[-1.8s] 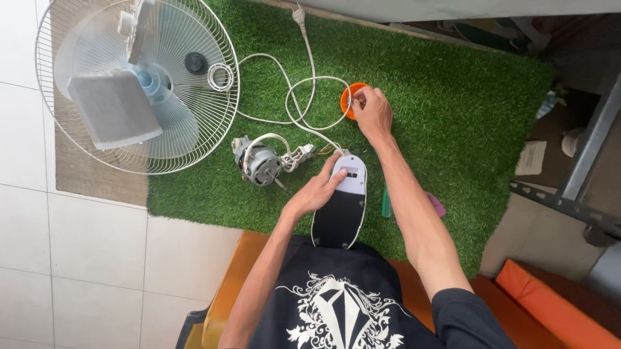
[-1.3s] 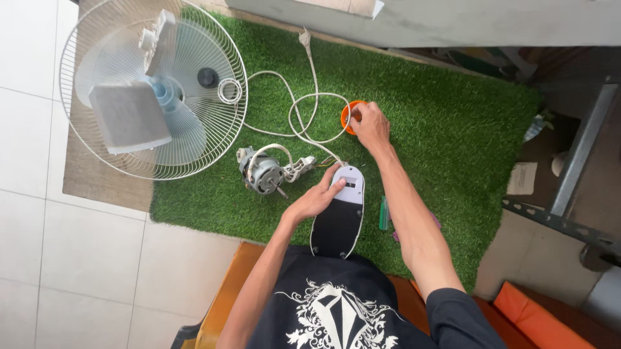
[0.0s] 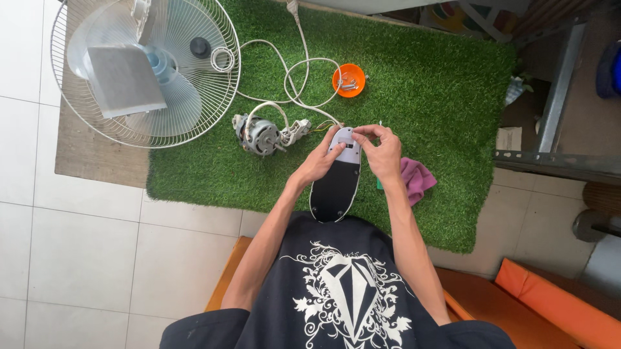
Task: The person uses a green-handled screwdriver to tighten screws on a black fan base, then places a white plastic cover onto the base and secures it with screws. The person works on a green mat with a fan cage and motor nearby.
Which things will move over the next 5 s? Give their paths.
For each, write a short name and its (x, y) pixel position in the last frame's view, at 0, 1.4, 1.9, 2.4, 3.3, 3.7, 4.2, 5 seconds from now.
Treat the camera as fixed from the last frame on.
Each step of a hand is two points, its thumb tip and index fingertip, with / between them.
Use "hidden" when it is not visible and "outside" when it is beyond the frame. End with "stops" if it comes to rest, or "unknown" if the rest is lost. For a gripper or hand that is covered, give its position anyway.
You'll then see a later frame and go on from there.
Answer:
green-handled screwdriver: (379, 173) hidden hidden hidden (405, 136) (398, 139) (395, 139) (374, 131)
right hand: (353, 137)/(356, 131) (344, 133)/(348, 130) (347, 133)/(351, 131) (350, 138)/(357, 130) (426, 146)/(434, 143) (414, 142)/(427, 142) (408, 140)/(421, 140) (372, 133)/(388, 119)

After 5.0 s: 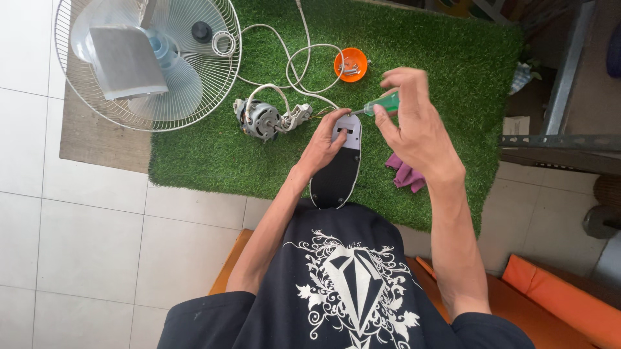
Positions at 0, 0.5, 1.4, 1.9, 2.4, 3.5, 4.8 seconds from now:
green-handled screwdriver: (376, 107) (377, 105) (379, 87) (379, 82) (386, 73) (397, 69) (385, 68)
left hand: (345, 134)/(348, 111) (346, 132)/(348, 108) (347, 120)/(348, 99) (347, 124)/(349, 100) (349, 119)/(351, 96) (355, 117)/(355, 96) (353, 113)/(353, 91)
right hand: (373, 102)/(389, 90) (372, 106)/(379, 86) (375, 82)/(391, 68) (376, 72)/(404, 67) (379, 61)/(412, 43) (393, 52)/(418, 33) (378, 70)/(389, 39)

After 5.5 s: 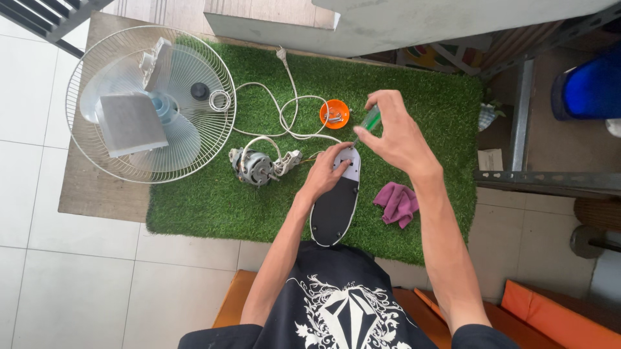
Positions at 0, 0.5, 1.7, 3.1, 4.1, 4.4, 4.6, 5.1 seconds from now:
right hand: (358, 129)/(371, 107) (357, 128)/(376, 111) (366, 126)/(376, 110) (362, 124)/(387, 116) (364, 119)/(384, 102) (358, 137)/(363, 110) (357, 134)/(364, 115) (362, 124)/(386, 129)

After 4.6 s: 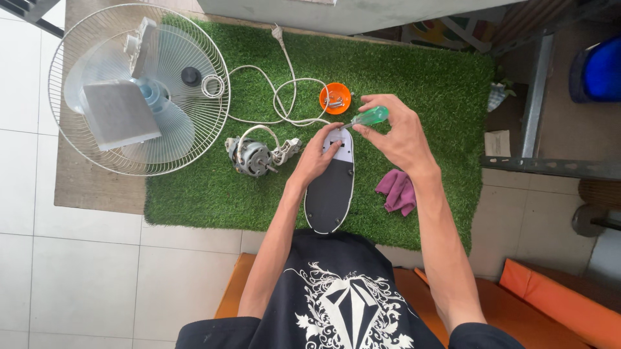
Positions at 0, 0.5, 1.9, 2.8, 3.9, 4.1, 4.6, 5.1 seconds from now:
black and white oval fan base: (330, 182) (329, 184) (329, 172) (346, 183) (358, 179) (358, 179) (353, 181) (350, 178)
green-handled screwdriver: (360, 120) (373, 118) (356, 112) (389, 159) (364, 144) (365, 145) (364, 141) (399, 122)
left hand: (340, 144)/(340, 124) (341, 144)/(342, 124) (336, 118)/(336, 117) (338, 153)/(331, 132) (350, 159)/(346, 135) (350, 156)/(346, 136) (347, 157)/(338, 134) (343, 151)/(343, 141)
right hand: (355, 129)/(363, 108) (360, 114)/(387, 120) (342, 105)/(351, 101) (369, 147)/(372, 149) (346, 150)/(351, 140) (347, 150)/(352, 143) (342, 149)/(355, 145) (398, 116)/(397, 105)

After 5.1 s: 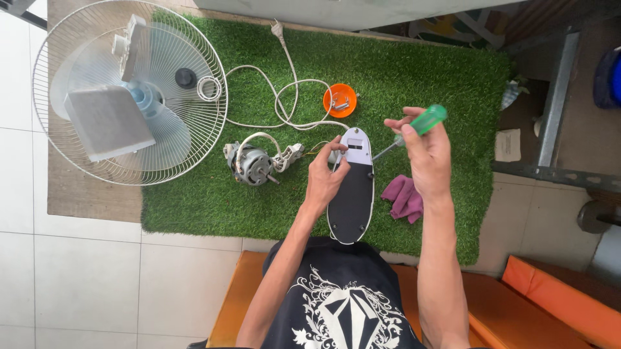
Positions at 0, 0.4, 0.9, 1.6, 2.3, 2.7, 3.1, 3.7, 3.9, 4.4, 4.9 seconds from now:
green-handled screwdriver: (407, 136) (382, 137) (381, 134) (381, 135) (378, 138) (371, 135) (367, 133) (368, 127) (370, 128) (371, 134) (376, 139)
right hand: (406, 130)/(405, 117) (383, 134)/(383, 123) (382, 131)/(384, 120) (382, 132)/(384, 121) (375, 131)/(403, 114) (375, 126)/(404, 104) (371, 119)/(376, 95) (367, 111)/(377, 90) (372, 104)/(389, 93) (366, 121)/(379, 99) (378, 129)/(397, 114)

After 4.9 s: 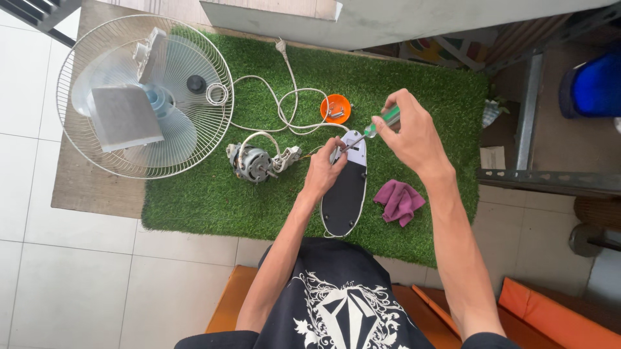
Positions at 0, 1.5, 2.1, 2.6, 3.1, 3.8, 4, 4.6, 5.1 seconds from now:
black and white oval fan base: (345, 184) (346, 180) (344, 181) (342, 182) (339, 183) (339, 184) (340, 186) (336, 182) (332, 173)
green-handled screwdriver: (373, 129) (364, 139) (364, 140) (360, 134) (364, 138) (364, 140) (366, 146) (391, 125) (378, 151)
left hand: (346, 154)/(342, 147) (347, 146)/(342, 140) (344, 149)/(342, 143) (342, 150)/(337, 141) (339, 150)/(335, 143) (339, 151)/(336, 143) (343, 152)/(339, 144) (337, 149)/(336, 143) (326, 135)/(328, 128)
right hand: (374, 120)/(390, 107) (363, 139)/(377, 125) (363, 142)/(377, 129) (360, 136)/(368, 118) (361, 141)/(374, 124) (357, 141)/(381, 127) (363, 151)/(369, 132) (410, 110)/(422, 116) (375, 159)/(387, 161)

